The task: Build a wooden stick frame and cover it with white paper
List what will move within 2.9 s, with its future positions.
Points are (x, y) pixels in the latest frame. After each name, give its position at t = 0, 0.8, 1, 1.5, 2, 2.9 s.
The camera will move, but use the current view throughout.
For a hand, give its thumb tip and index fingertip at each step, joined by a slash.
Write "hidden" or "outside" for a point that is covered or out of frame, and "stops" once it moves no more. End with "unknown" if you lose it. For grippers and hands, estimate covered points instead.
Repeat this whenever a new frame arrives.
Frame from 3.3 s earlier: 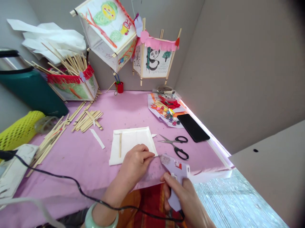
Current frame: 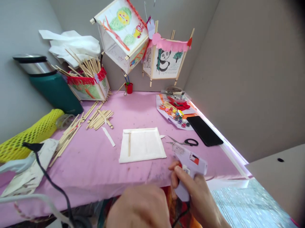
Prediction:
lavender hot glue gun: (188, 166) (175, 172) (177, 172) (173, 171) (178, 169) (178, 172)
right hand: (174, 165)/(171, 170) (160, 172)/(159, 179) (162, 171)/(162, 180) (158, 171)/(164, 193) (167, 165)/(163, 179) (169, 168)/(168, 185)

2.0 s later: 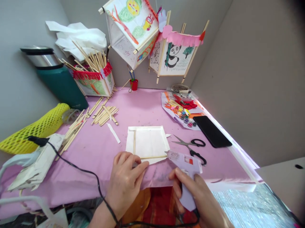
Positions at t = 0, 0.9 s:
right hand: (175, 165)/(170, 179) (176, 168)/(174, 185)

